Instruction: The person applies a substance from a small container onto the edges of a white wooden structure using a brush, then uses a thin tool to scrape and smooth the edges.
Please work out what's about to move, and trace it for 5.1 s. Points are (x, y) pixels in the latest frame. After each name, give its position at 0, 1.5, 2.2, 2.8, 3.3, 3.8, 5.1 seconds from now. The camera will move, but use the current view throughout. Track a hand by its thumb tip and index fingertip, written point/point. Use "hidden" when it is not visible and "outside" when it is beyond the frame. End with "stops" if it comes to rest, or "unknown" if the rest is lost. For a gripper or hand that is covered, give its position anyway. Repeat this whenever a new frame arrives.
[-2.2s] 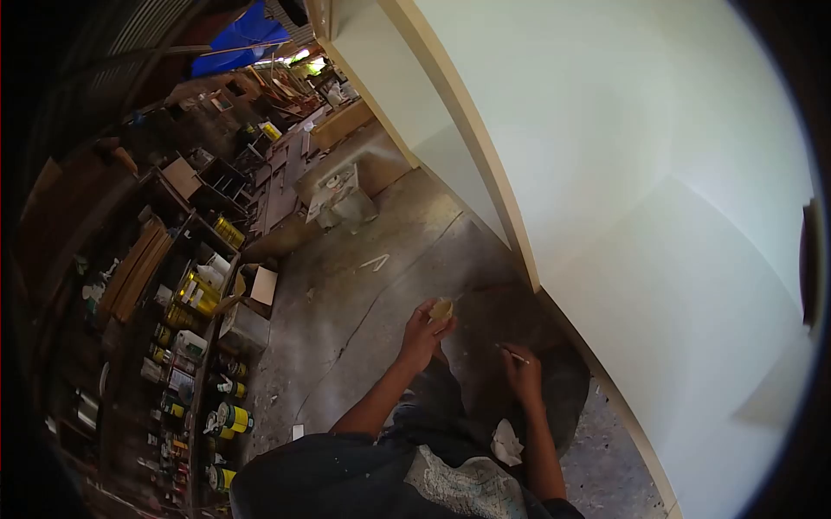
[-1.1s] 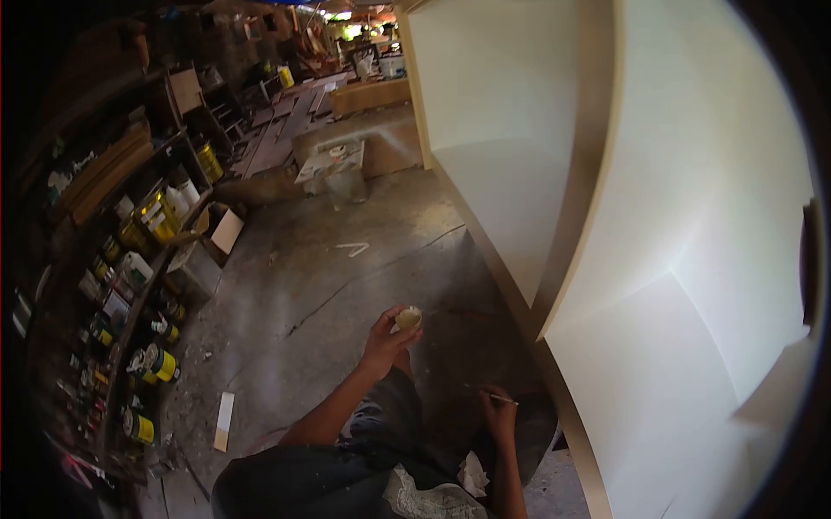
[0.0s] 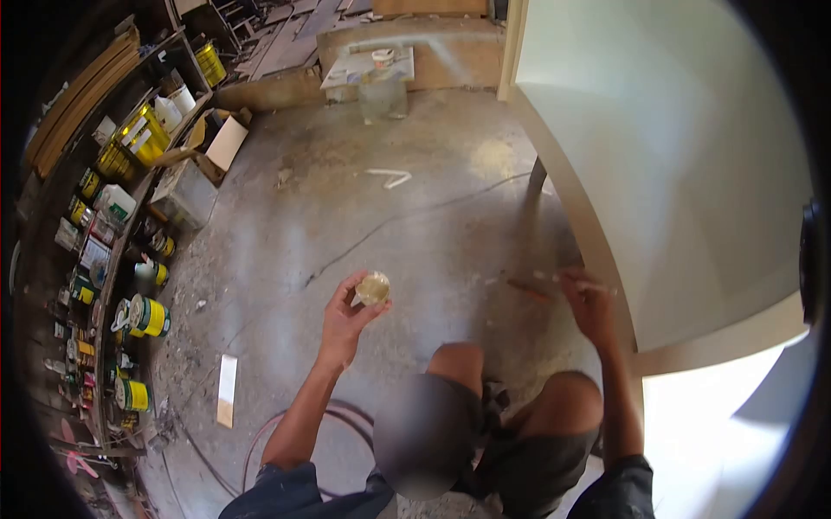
small round cup of cream paint: (373, 288) (413, 123) (429, 109) (444, 98) (445, 86) (448, 89) (456, 84)
thin wooden-handled paintbrush: (574, 282) (492, 92) (473, 80) (471, 88) (481, 77) (481, 78) (507, 89)
left hand: (382, 305)/(366, 273) (414, 131)/(415, 116) (428, 113)/(431, 104) (448, 104)/(444, 95) (447, 90)/(447, 83) (446, 91)/(452, 88) (456, 87)/(458, 83)
right hand: (565, 283)/(561, 276) (478, 92)/(479, 94) (465, 80)/(464, 84) (459, 88)/(459, 88) (478, 73)/(476, 78) (476, 77)/(475, 80) (499, 91)/(497, 87)

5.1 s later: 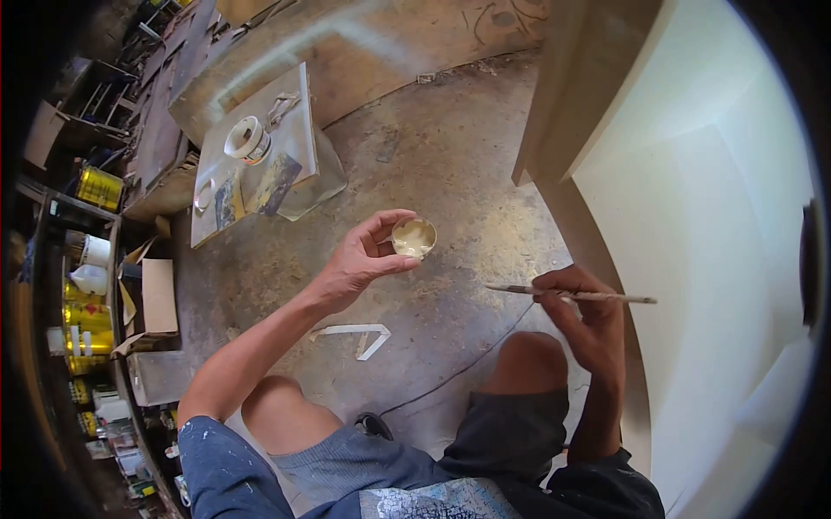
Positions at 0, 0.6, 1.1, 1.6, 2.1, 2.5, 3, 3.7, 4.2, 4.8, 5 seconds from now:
small round cup of cream paint: (413, 237) (465, 217) (426, 256) (382, 291) (383, 293) stops
thin wooden-handled paintbrush: (571, 295) (557, 317) (531, 321) (533, 272) (534, 246) (535, 239) (535, 236) (533, 238) (528, 244) stops
left hand: (415, 264)/(416, 218) (467, 234)/(468, 201) (423, 275)/(431, 241) (379, 313)/(387, 274) (380, 315)/(388, 274) stops
right hand: (545, 298)/(539, 284) (535, 318)/(530, 301) (521, 316)/(521, 306) (531, 262)/(529, 248) (528, 230)/(529, 217) (529, 222)/(530, 209) (529, 219)/(530, 205) (528, 222)/(527, 207) (524, 231)/(523, 217) stops

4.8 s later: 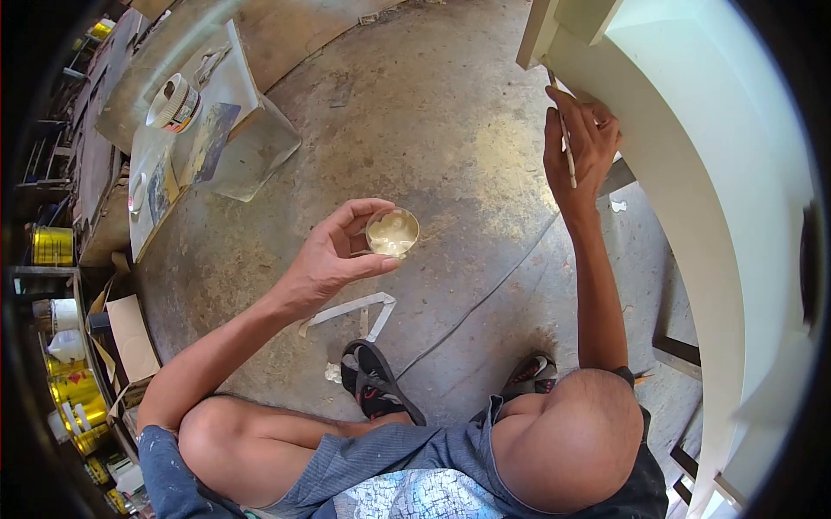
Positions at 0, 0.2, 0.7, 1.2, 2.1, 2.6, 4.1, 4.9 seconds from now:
small round cup of cream paint: (393, 232) (394, 232) (395, 231) (401, 229) (564, 185) (548, 186) (431, 167) (416, 182)
thin wooden-handled paintbrush: (564, 126) (558, 126) (562, 126) (553, 134) (690, 208) (686, 207) (677, 35) (660, 30)
right hand: (554, 112)/(551, 93) (552, 117)/(548, 98) (556, 118)/(552, 98) (549, 132)/(546, 112) (651, 201)/(647, 191) (661, 203)/(648, 194) outside/(644, 13) outside/(640, 5)

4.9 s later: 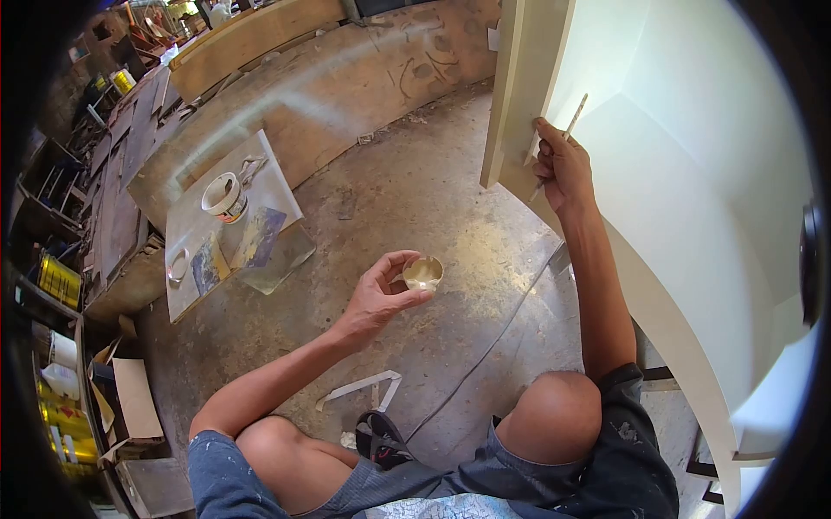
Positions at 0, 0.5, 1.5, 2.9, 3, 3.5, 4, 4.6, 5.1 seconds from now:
small round cup of cream paint: (422, 272) (426, 276) (435, 276) (434, 279) (435, 276) (443, 269) (381, 221) (439, 192) (455, 197)
thin wooden-handled paintbrush: (560, 147) (561, 145) (561, 151) (553, 165) (555, 161) (566, 67) (464, 165) (509, 193) (506, 183)
left hand: (431, 293)/(419, 256) (434, 296)/(422, 258) (442, 297)/(431, 259) (441, 299)/(432, 260) (441, 298)/(433, 258) (449, 287)/(442, 252) (388, 234)/(378, 209) (447, 212)/(425, 173) (467, 218)/(442, 178)
right hand: (540, 119)/(546, 134) (541, 118)/(547, 133) (537, 123)/(545, 138) (533, 139)/(540, 157) (538, 136)/(537, 155) (537, 34)/(529, 96) (468, 165)/(446, 117) (504, 207)/(497, 193) (510, 184)/(502, 172)

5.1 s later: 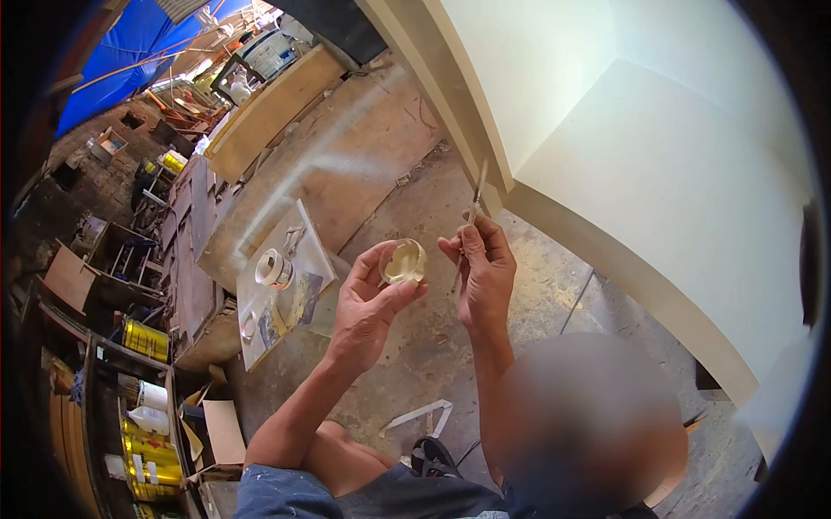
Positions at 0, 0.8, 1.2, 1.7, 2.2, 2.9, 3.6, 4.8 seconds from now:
thin wooden-handled paintbrush: (470, 226) (454, 190) (452, 191) (452, 198) (454, 200) (456, 199) (457, 203) (459, 216)
right hand: (471, 227)/(467, 215) (451, 195)/(448, 187) (451, 193)/(447, 186) (452, 199)/(448, 191) (454, 201)/(450, 194) (456, 201)/(452, 194) (458, 203)/(454, 197) (460, 216)/(455, 209)

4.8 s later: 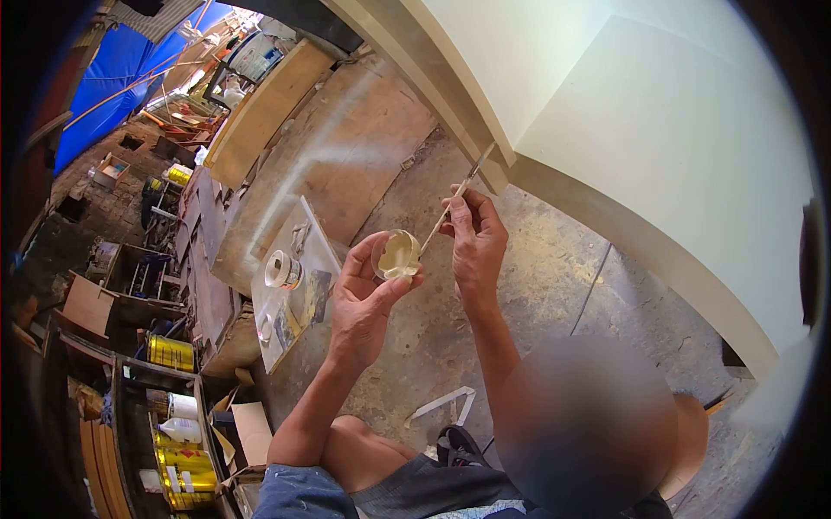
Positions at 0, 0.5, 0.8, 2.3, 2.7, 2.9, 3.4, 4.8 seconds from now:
small round cup of cream paint: (397, 254) (398, 255) (397, 255) hidden (398, 258) (399, 258) (397, 258) (368, 264)
thin wooden-handled paintbrush: (457, 199) (457, 202) (459, 207) (464, 215) (465, 217) (466, 214) (466, 218) (478, 222)
right hand: (458, 198)/(453, 191) (462, 200)/(456, 192) (463, 203)/(458, 195) (469, 210)/(464, 203) (472, 211)/(466, 205) (472, 210)/(467, 203) (473, 213)/(468, 206) (478, 222)/(471, 211)

